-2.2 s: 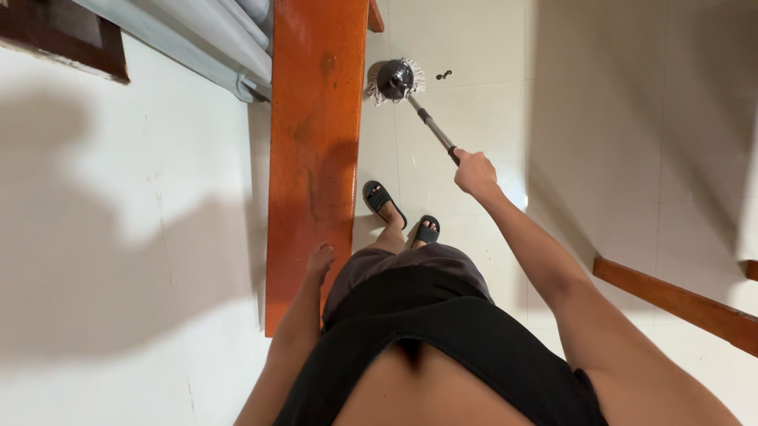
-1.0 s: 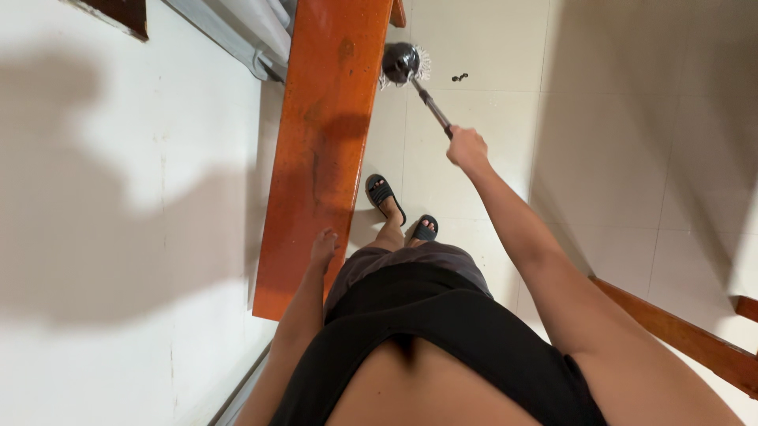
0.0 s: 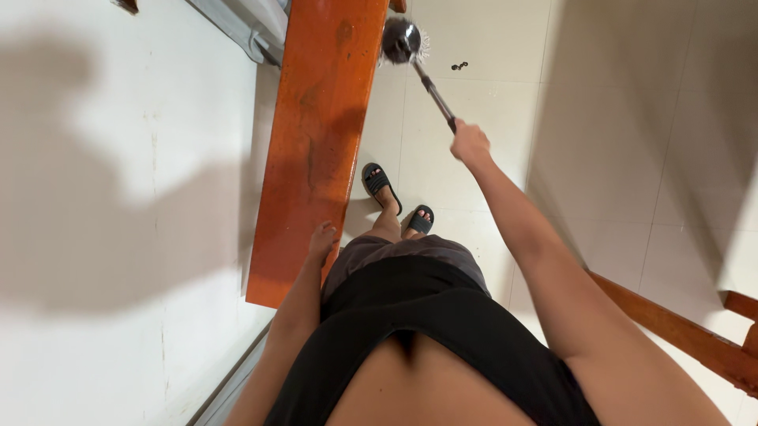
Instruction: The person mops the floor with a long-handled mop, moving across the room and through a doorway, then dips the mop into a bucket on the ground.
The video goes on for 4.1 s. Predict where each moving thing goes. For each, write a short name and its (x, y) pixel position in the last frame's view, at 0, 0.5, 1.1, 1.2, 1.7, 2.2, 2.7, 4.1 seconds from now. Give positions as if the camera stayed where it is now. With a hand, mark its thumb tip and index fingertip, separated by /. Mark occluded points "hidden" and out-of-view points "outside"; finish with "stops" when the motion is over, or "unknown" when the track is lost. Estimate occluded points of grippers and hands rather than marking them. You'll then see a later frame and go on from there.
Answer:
long-handled spin mop: (426, 82) (425, 82) (396, 93) (389, 108) (392, 121) (400, 98) (415, 77) (465, 55)
left hand: (336, 225)/(331, 219) (357, 209)/(359, 198) (389, 162)/(383, 148) (376, 178)/(369, 162) (374, 187)/(368, 180) (385, 173)/(374, 162) (408, 149)/(398, 132) (450, 117)/(443, 106)
right hand: (461, 141)/(457, 123) (453, 137)/(449, 121) (460, 193)/(458, 180) (478, 215)/(477, 206) (512, 217)/(509, 209) (549, 175)/(545, 170) (550, 161)/(544, 157) (611, 216)/(603, 211)

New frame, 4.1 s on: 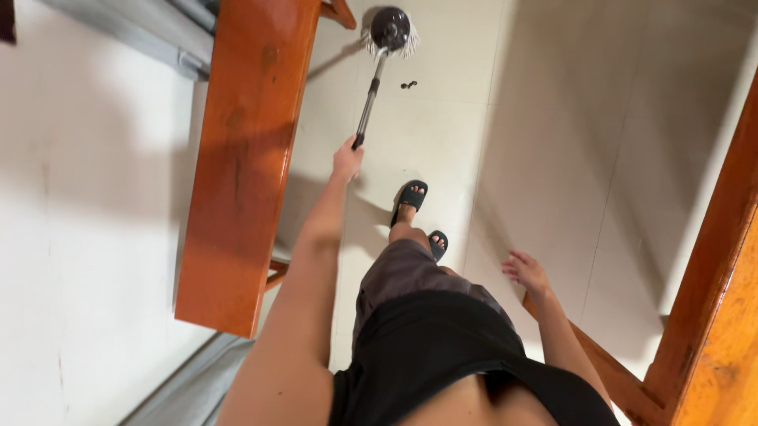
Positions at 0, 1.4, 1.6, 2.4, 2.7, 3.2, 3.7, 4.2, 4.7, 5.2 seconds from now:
long-handled spin mop: (374, 86) (388, 131) (386, 150) (392, 151) (404, 118) (408, 119) (406, 125) (404, 140) (407, 142) (415, 141)
left hand: (361, 147)/(356, 135) (373, 200)/(363, 183) (370, 222)/(362, 204) (376, 227)/(369, 205) (387, 192)/(383, 170) (387, 194)/(386, 172) (385, 195)/(386, 171) (381, 211)/(381, 187) (383, 213)/(384, 188) (392, 212)/(392, 188)
right hand: (510, 254)/(507, 247) (506, 266)/(503, 258) (519, 272)/(516, 264) (521, 284)/(519, 276) (516, 281)/(514, 273) (520, 291)/(515, 283) (520, 289)/(517, 281) (521, 291)/(518, 283) (521, 291)/(517, 283) (532, 290)/(529, 282)

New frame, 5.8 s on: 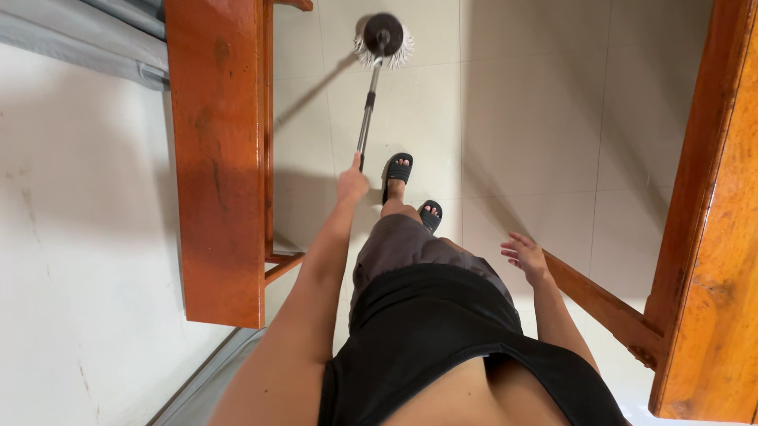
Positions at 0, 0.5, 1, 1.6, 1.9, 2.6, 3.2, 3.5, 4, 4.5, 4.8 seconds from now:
long-handled spin mop: (371, 99) (355, 136) (351, 76) (355, 115) (355, 165) (366, 89) (369, 78) (365, 122) (370, 118) (375, 80) (371, 149)
left hand: (359, 177)/(356, 151) (341, 217)/(334, 192) (343, 153)/(336, 132) (349, 199)/(339, 174) (344, 245)/(332, 224) (358, 166)/(350, 144) (362, 158)/(352, 135) (353, 201)/(344, 179) (357, 198)/(348, 175) (365, 155)/(358, 130) (359, 221)/(349, 194)
right hand: (513, 240)/(511, 234) (501, 236)/(499, 229) (498, 229)/(496, 222) (492, 232)/(490, 226) (491, 222)/(488, 216) (500, 246)/(498, 240) (508, 245)/(505, 238) (504, 250)/(501, 244) (505, 247)/(501, 240) (499, 247)/(497, 239) (504, 254)/(500, 247)

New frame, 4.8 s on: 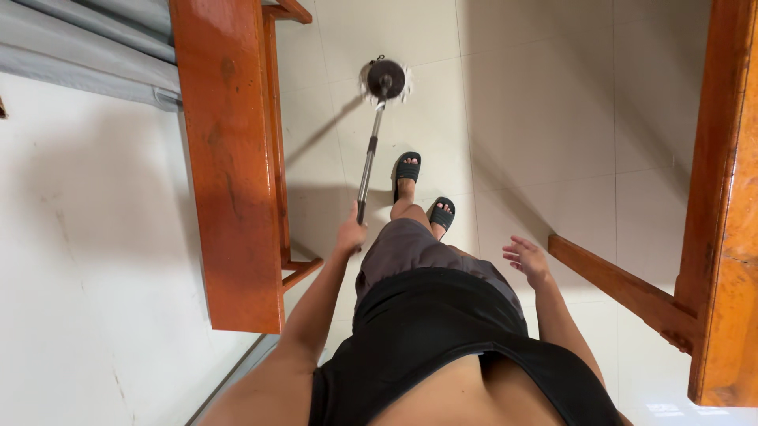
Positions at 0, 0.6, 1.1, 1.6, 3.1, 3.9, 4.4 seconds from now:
long-handled spin mop: (372, 144) (382, 70) (415, 135) (381, 83) (373, 84) (372, 81) (372, 75)
left hand: (365, 217)/(353, 191) (386, 142)/(373, 121) (427, 211)/(437, 203) (307, 236)/(304, 228) (313, 231)/(309, 223) stops
right hand: (513, 240)/(509, 234) (498, 212)/(496, 203) (455, 197)/(457, 187) (418, 136)/(423, 125) (416, 128)/(417, 125) (411, 127)/(415, 119) (408, 131)/(417, 109)

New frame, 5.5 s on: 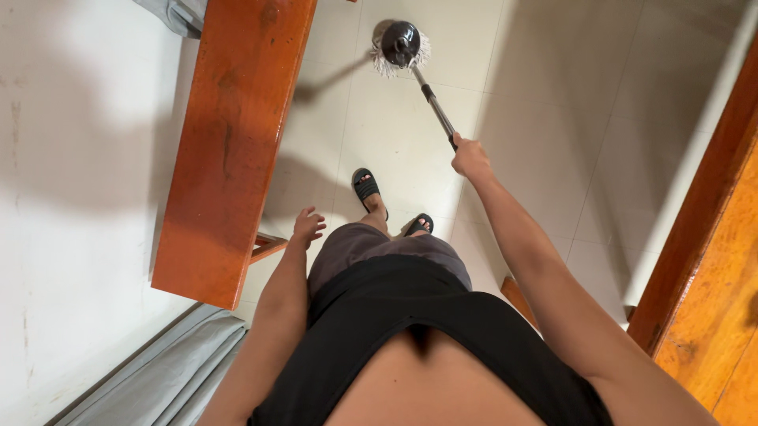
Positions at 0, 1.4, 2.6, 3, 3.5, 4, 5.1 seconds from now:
left hand: (319, 215)/(315, 206) (321, 221)/(316, 211) (319, 231)/(315, 222) (319, 218)/(313, 208) (317, 223)/(312, 214) (316, 220)/(311, 210) (314, 220)/(308, 209)

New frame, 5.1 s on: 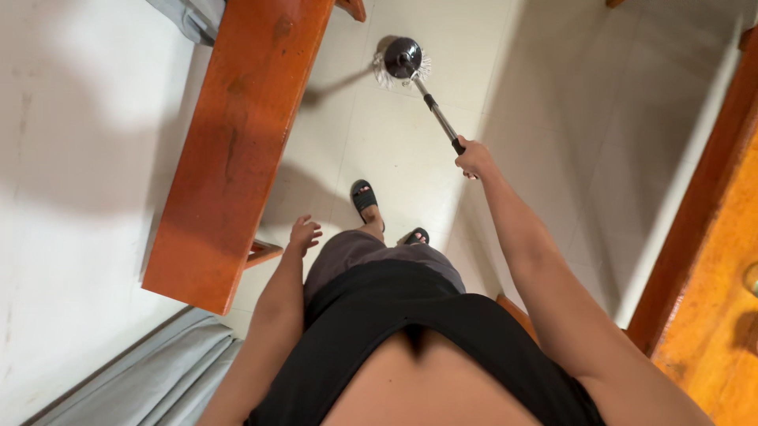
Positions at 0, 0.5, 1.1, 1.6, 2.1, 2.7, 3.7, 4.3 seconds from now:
long-handled spin mop: (430, 101) (433, 117) (436, 105) (436, 125) (428, 98) (425, 114) (425, 107) (434, 104)
right hand: (463, 165)/(460, 141) (446, 182)/(447, 172) (459, 163)/(460, 150) (475, 191)/(469, 168) (441, 158)/(444, 151) (440, 171)/(446, 168) (438, 166)/(440, 164) (449, 161)/(452, 153)

